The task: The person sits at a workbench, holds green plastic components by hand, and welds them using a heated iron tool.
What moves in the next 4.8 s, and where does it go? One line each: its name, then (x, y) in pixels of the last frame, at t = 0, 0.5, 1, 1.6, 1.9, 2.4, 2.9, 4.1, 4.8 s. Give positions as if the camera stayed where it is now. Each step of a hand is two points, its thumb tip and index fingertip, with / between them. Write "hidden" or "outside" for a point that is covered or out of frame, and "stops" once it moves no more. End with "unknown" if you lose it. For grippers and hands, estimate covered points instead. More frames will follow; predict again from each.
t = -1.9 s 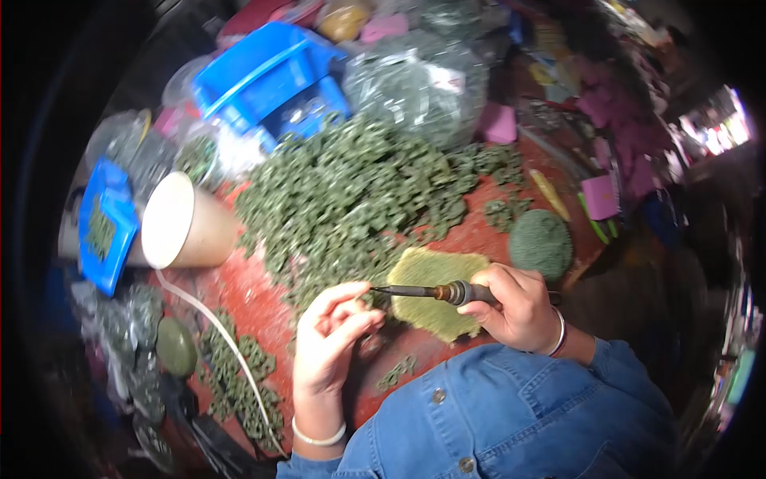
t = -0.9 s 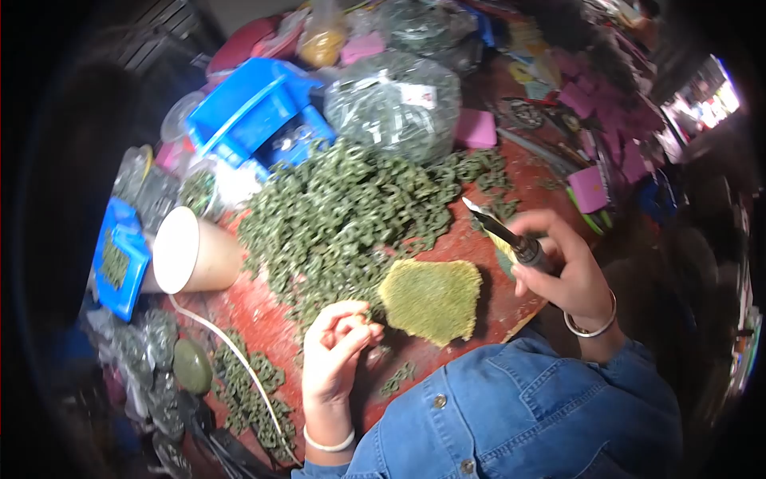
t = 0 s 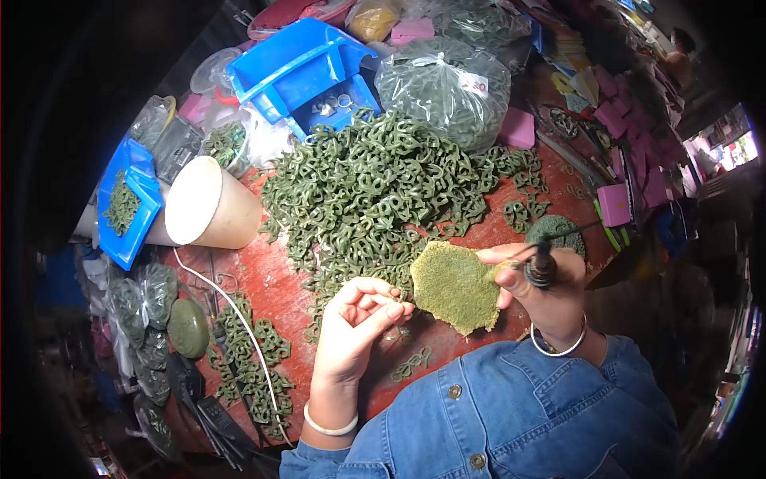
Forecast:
black soldering iron: (541, 266) (543, 272) (512, 281) (503, 284) (503, 282) (505, 282) (505, 285) (501, 275) (480, 288)
yellow-handled craft knife: (529, 260) (541, 259) (472, 284) (464, 289) (464, 285) (466, 285) (466, 285) (530, 265) (525, 277)
right hand: (493, 278)/(491, 259) (509, 269)/(524, 254) (467, 296)/(469, 273) (461, 300)/(466, 279) (462, 300)/(467, 278) (463, 300)/(467, 280) (466, 298)/(470, 278) (487, 292)/(487, 269) (489, 307)/(500, 275)

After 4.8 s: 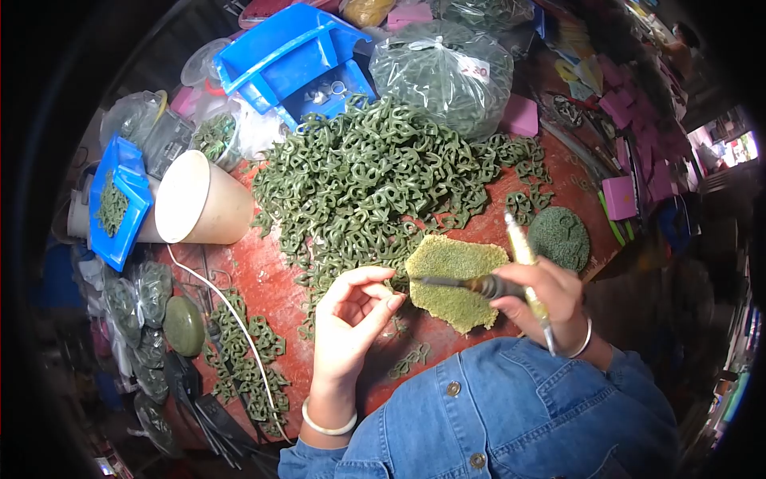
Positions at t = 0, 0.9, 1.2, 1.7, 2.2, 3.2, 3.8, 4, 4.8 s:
black soldering iron: (481, 285) (482, 289) (492, 275) (491, 275) (498, 276) (489, 276) (492, 277) (492, 277) (501, 272)
yellow-handled craft knife: (529, 275) (530, 276) (541, 269) (540, 274) (546, 275) (539, 277) (542, 277) (542, 277) (549, 271)
left hand: (397, 302)/(387, 267) (396, 303)/(384, 270) (395, 304)/(384, 270) (397, 306)/(387, 271) (395, 304)/(385, 269) (385, 292)/(377, 292) (385, 292)/(378, 290) (385, 290)/(378, 288) (379, 294)/(366, 290)
right hand: (490, 305)/(502, 272) (492, 306)/(502, 275) (510, 292)/(520, 267) (507, 291)/(518, 268) (514, 290)/(526, 269) (506, 293)/(518, 270) (508, 294)/(520, 269) (508, 294)/(520, 270) (515, 289)/(529, 268)

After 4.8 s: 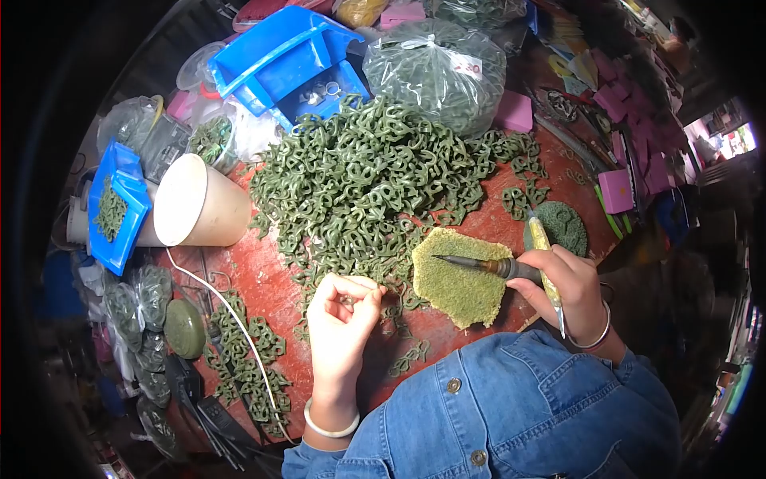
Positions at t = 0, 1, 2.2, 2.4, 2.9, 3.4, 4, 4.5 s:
black soldering iron: (498, 267) (468, 286) (493, 275) (492, 274) (492, 272) (471, 280) (471, 281) (494, 273)
yellow-handled craft knife: (546, 265) (518, 272) (543, 265) (542, 268) (541, 266) (520, 271) (518, 270) (543, 265)
small green plastic component: (381, 289) (375, 281) (374, 284) (373, 283) (383, 284) (391, 286) (392, 286) (359, 285)
left hand: (377, 291)/(364, 288) (379, 297)/(373, 259) (376, 300)/(375, 261) (377, 299)/(376, 259) (386, 301)/(379, 265) (394, 300)/(389, 267) (393, 300)/(389, 269) (370, 299)/(365, 266)
right hand: (513, 284)/(526, 262) (482, 299)/(493, 271) (506, 291)/(519, 265) (507, 291)/(519, 266) (506, 288)/(517, 264) (481, 299)/(494, 271) (480, 298)/(494, 271) (510, 290)/(523, 264)

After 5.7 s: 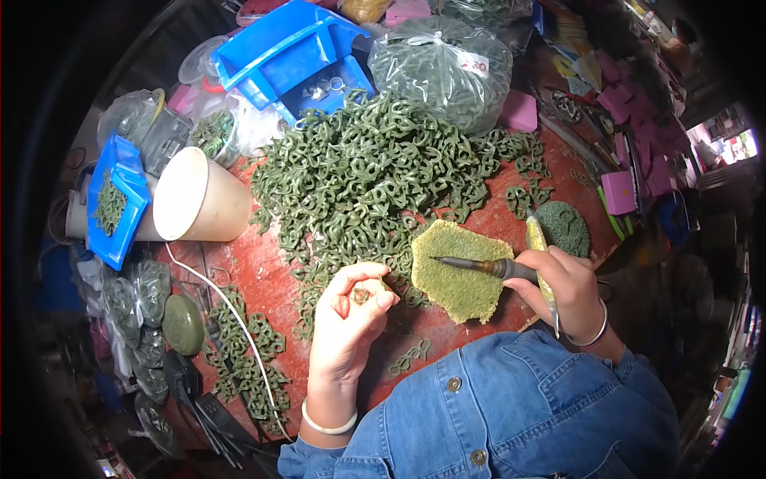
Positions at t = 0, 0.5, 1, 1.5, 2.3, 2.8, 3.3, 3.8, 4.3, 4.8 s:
black soldering iron: (494, 267) (468, 285) (470, 282) (470, 281) (470, 283) (479, 284) (496, 268) (495, 270) (470, 289) (472, 286)
yellow-handled craft knife: (542, 265) (517, 270) (518, 269) (516, 269) (516, 269) (527, 268) (545, 261) (544, 263) (520, 271) (519, 272)
left hand: (388, 296)/(377, 268) (390, 298)/(382, 263) (395, 302)/(386, 267) (394, 300)/(385, 266) (394, 301)/(381, 263) (398, 304)/(386, 268) (399, 303)/(388, 269) (394, 301)/(387, 267) (393, 302)/(387, 265) (397, 309)/(389, 268)
right hand: (510, 284)/(523, 261) (479, 303)/(492, 274) (479, 300)/(493, 269) (479, 299)/(493, 270) (478, 299)/(492, 272) (490, 300)/(503, 271) (512, 284)/(525, 260) (507, 286)/(520, 262) (482, 304)/(493, 277) (480, 303)/(494, 274)

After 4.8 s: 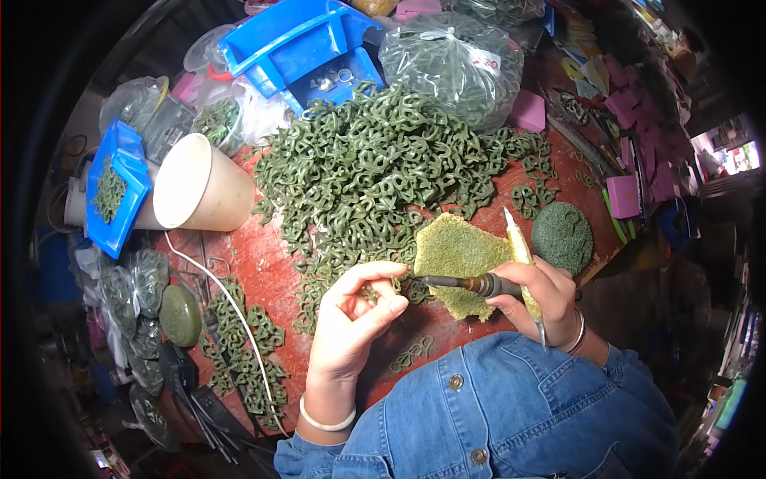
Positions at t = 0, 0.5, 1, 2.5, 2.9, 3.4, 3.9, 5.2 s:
black soldering iron: (478, 284) (503, 268) (507, 266) (483, 283) (479, 282) stops
yellow-handled craft knife: (525, 271) (553, 261) (556, 261) (533, 270) (529, 269) stops
left hand: (402, 304)/(394, 263) (403, 303)/(393, 263) (414, 295)/(405, 289) (387, 292)/(387, 251) (387, 295)/(391, 257) (395, 298)/(393, 259) (403, 300)/(398, 262) (408, 305)/(400, 264)
right hand: (485, 301)/(500, 272) (515, 286)/(529, 261) (524, 282)/(539, 259) (495, 300)/(509, 272) (489, 299)/(504, 270) stops

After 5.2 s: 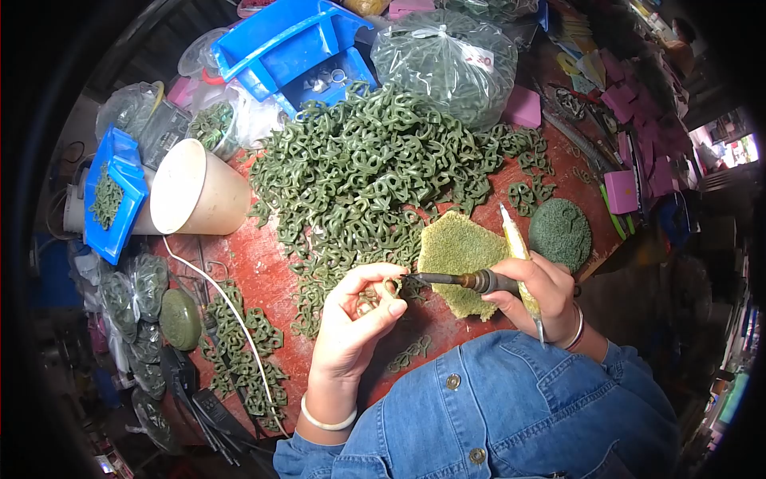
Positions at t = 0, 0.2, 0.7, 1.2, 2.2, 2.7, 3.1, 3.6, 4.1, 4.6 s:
black soldering iron: (473, 280) (474, 284) (470, 293) (467, 296) (465, 289) (464, 289) (463, 289) (466, 288) (472, 287) (499, 264)
yellow-handled craft knife: (522, 267) (523, 268) (518, 272) (515, 274) (514, 272) (513, 272) (513, 272) (514, 272) (521, 272) (548, 260)
left hand: (403, 306)/(396, 265) (406, 306)/(396, 264) (387, 295)/(387, 255) (384, 293)/(385, 256) (408, 304)/(401, 269) (410, 305)/(403, 271) stops
right hand: (483, 297)/(497, 270) (483, 300)/(497, 271) (481, 306)/(493, 279) (480, 311)/(490, 281) (477, 305)/(489, 277) (477, 305)/(488, 275) (478, 306)/(488, 275) (478, 305)/(490, 277) (481, 303)/(495, 275) (516, 281)/(529, 257)

